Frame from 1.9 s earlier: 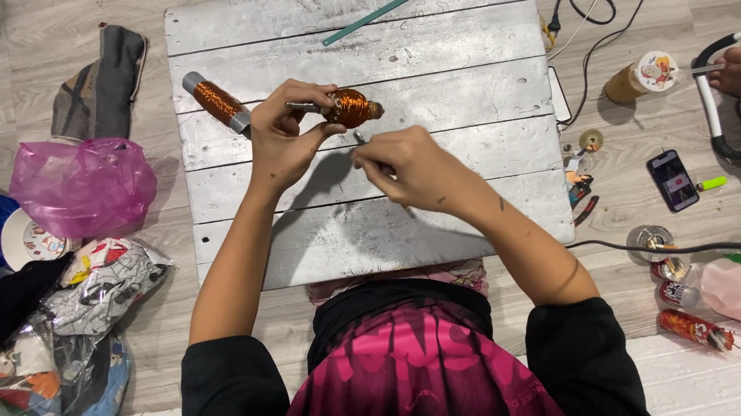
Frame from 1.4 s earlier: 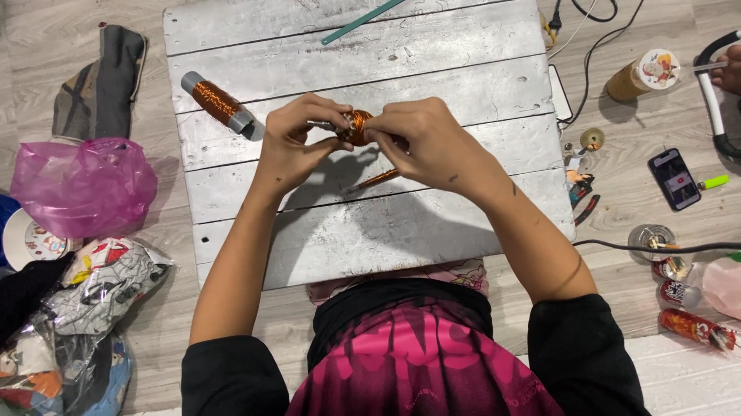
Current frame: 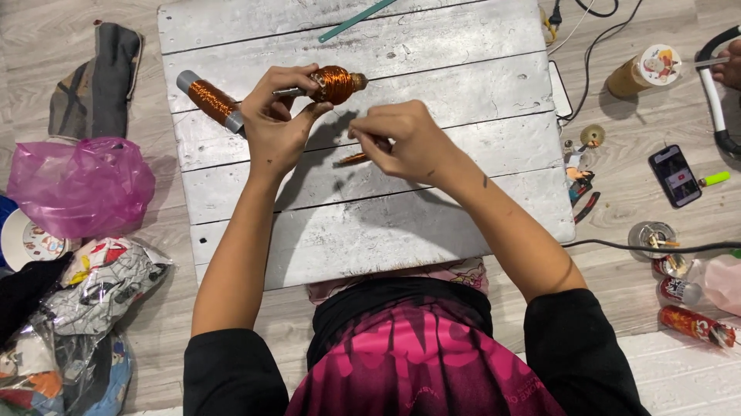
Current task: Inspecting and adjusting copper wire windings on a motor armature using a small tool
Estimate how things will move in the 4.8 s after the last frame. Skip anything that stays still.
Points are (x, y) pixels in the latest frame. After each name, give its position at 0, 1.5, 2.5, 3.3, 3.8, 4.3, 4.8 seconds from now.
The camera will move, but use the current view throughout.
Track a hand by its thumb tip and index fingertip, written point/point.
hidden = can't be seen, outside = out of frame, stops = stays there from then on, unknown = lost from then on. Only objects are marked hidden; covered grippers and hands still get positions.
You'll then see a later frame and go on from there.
copper-wound motor armature: (331, 84) (350, 109) (362, 123) (344, 107) (341, 129) (338, 115) (353, 150)
thin copper-wrapped rod tool: (361, 158) (401, 178) hidden (374, 148) (358, 158) (341, 167) (389, 164)
left hand: (333, 106)/(314, 87) (334, 127)/(334, 110) (348, 140)/(339, 122) (337, 126)/(327, 103) (334, 141)/(310, 116) (334, 126)/(324, 106) (335, 165)/(320, 141)
right hand: (357, 134)/(347, 135) (374, 107)/(364, 108) (388, 97)/(379, 98) (370, 112)/(361, 111) (348, 114)/(342, 121) (357, 133)/(350, 137) (368, 104)/(359, 107)

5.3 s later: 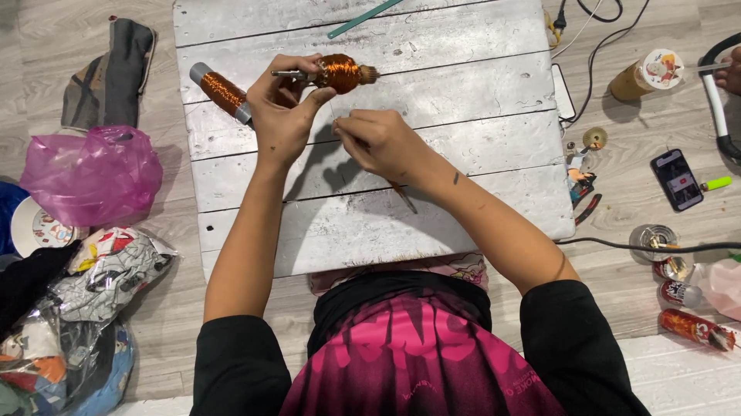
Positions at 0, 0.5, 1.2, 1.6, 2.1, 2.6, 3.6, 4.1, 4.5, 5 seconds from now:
copper-wound motor armature: (337, 74) (336, 113) (365, 139) (357, 144) (381, 71) (392, 37) (351, 37) (367, 115) (343, 52) (362, 120)
thin copper-wrapped rod tool: (396, 186) (431, 167) (432, 159) (437, 167) (432, 154) (430, 163) (442, 154) (460, 135) (476, 118) (403, 89)
left hand: (337, 94)/(316, 71) (323, 129)/(317, 101) (346, 148)/(364, 97) (341, 139)/(377, 124) (374, 47)/(415, 11) (400, 93)/(398, 44) (352, 81)/(370, 32) (369, 138)/(356, 90) (346, 78)/(337, 24) (359, 148)/(356, 104)
right hand: (342, 134)/(334, 132) (360, 111)/(360, 107) (376, 126)/(375, 122) (380, 146)/(364, 140) (409, 76)/(374, 58) (415, 49)/(391, 33) (384, 86)/(385, 80) (387, 85)/(387, 83) (378, 91)/(372, 84) (383, 62)/(385, 66)

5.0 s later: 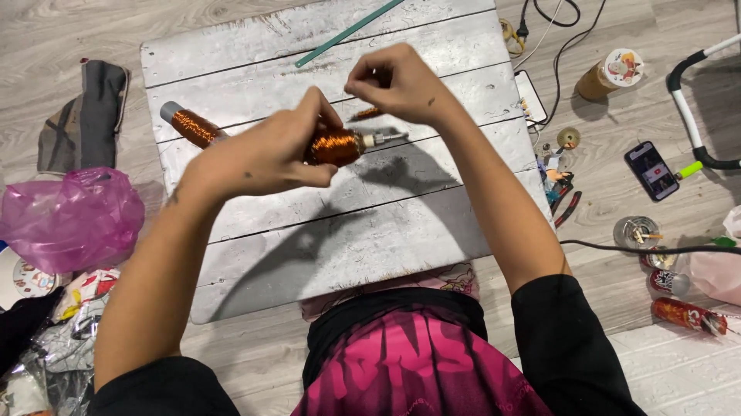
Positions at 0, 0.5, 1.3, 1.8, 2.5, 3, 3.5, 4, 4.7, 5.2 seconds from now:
copper-wound motor armature: (332, 147) (284, 68) (285, 75) (333, 152) (352, 163) (298, 92) (343, 159) (335, 127) (331, 109) (341, 118)
thin copper-wrapped rod tool: (370, 113) (398, 85) (359, 105) (365, 113) (388, 143) (379, 181) (388, 179) (399, 180) (410, 179) (418, 173)
left hand: (332, 173)/(326, 132) (311, 108)/(286, 67) (296, 96)/(266, 53) (336, 187)/(320, 138) (352, 180)/(351, 144) (298, 96)/(284, 69) (353, 172)/(346, 127) (348, 146)/(341, 111) (334, 123)/(342, 76) (339, 138)/(352, 93)
right hand: (349, 91)/(352, 94) (336, 120)/(334, 120) (342, 136)/(331, 144) (357, 97)/(353, 94) (372, 120)/(364, 120) (354, 122)/(346, 134) (360, 124)/(354, 128) (355, 121)/(348, 120) (360, 114)/(359, 107) (367, 104)/(367, 100)

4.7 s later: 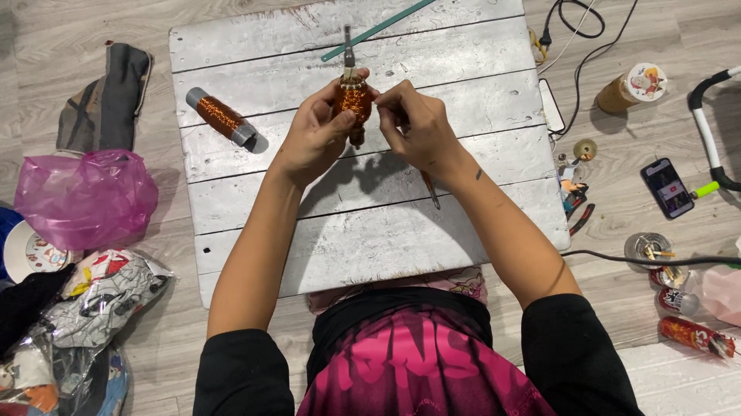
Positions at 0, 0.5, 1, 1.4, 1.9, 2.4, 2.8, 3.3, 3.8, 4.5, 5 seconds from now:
copper-wound motor armature: (353, 104) (364, 114) (345, 113) (336, 85) (331, 80) (368, 125) (371, 131) (341, 90) (350, 103) (343, 102) (369, 129)
thin copper-wrapped rod tool: (426, 179) (435, 174) (450, 147) (422, 144) (428, 113) (411, 108) (397, 104) (382, 99) (369, 134) (361, 168) (392, 198)
left hand: (356, 118)/(366, 72) (361, 134)/(375, 89) (355, 143)/(345, 96) (353, 109)/(330, 60) (346, 101)/(330, 60) (372, 151)/(377, 108) (368, 154)/(369, 113) (347, 113)/(332, 72) (353, 123)/(347, 87) (347, 121)/(340, 83) (365, 151)/(365, 112)
right hand: (380, 110)/(381, 103) (389, 102)/(389, 97) (373, 102)/(376, 94) (349, 126)/(347, 122) (363, 129)/(358, 124) (391, 93)/(386, 92) (378, 99)/(376, 94) (359, 134)/(346, 134) (381, 119)/(371, 115) (353, 147)/(345, 148) (395, 104)/(384, 106)

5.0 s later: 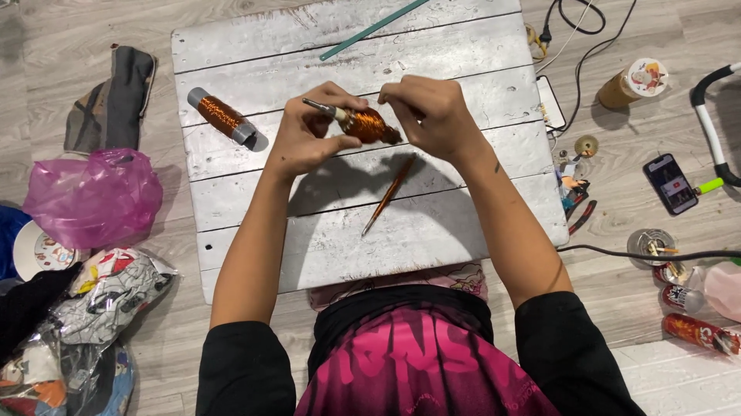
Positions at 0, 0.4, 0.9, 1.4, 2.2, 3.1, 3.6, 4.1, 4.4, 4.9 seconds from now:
copper-wound motor armature: (366, 125) (345, 93) (361, 132) (332, 103) (345, 106) (364, 124) (330, 106) (344, 109) (359, 134) (342, 105)
thin copper-wrapped rod tool: (390, 193) (393, 186) (422, 166) (376, 179) hidden hidden hidden (382, 151) (376, 166) (364, 191)
left hand: (363, 147)/(362, 108) (346, 115)/(336, 75) (355, 131)/(346, 98) (348, 120)/(334, 87) (353, 122)/(343, 93) (367, 144)/(362, 107) (329, 129)/(323, 90) (351, 130)/(340, 95) (355, 157)/(350, 117) (346, 124)/(333, 89)
right hand: (392, 99)/(380, 102) (355, 145)/(346, 150) (382, 115)/(371, 118) (360, 142)/(353, 144) (375, 113)/(364, 112) (380, 103)/(370, 102) (353, 139)/(343, 140) (367, 112)/(360, 113) (370, 103)/(359, 103) (344, 153)/(339, 154)

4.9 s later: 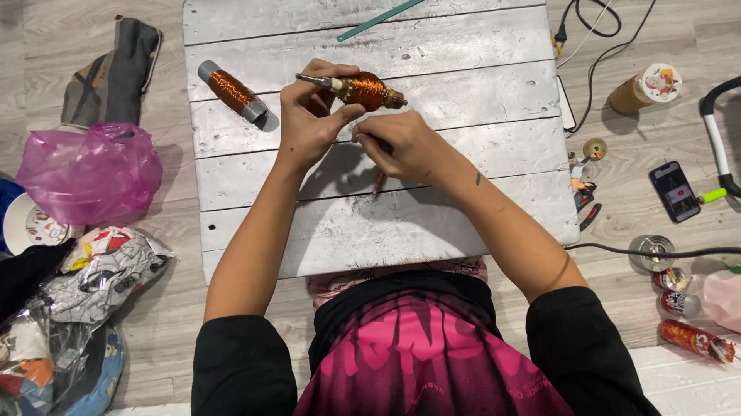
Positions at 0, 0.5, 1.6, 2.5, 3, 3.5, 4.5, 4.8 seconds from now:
copper-wound motor armature: (366, 90) (380, 127) (379, 127) (386, 125) (360, 87) (381, 127) (377, 117) (378, 127)
thin copper-wrapped rod tool: (381, 180) (410, 155) (413, 133) (401, 149) (378, 183) (412, 121) (385, 101) (370, 89)
left hand: (368, 110)/(359, 73) (377, 145)/(380, 109) (374, 147)/(376, 110) (381, 146)/(383, 107) (364, 104)/(355, 71) (376, 148)/(378, 109) (377, 137)/(379, 102) (370, 144)/(373, 111)
right hand: (363, 140)/(358, 141) (393, 97)/(386, 96) (402, 90)/(393, 91) (408, 88)/(403, 93) (363, 141)/(360, 146) (398, 90)/(391, 94) (396, 100)/(387, 99) (383, 104)/(373, 101)

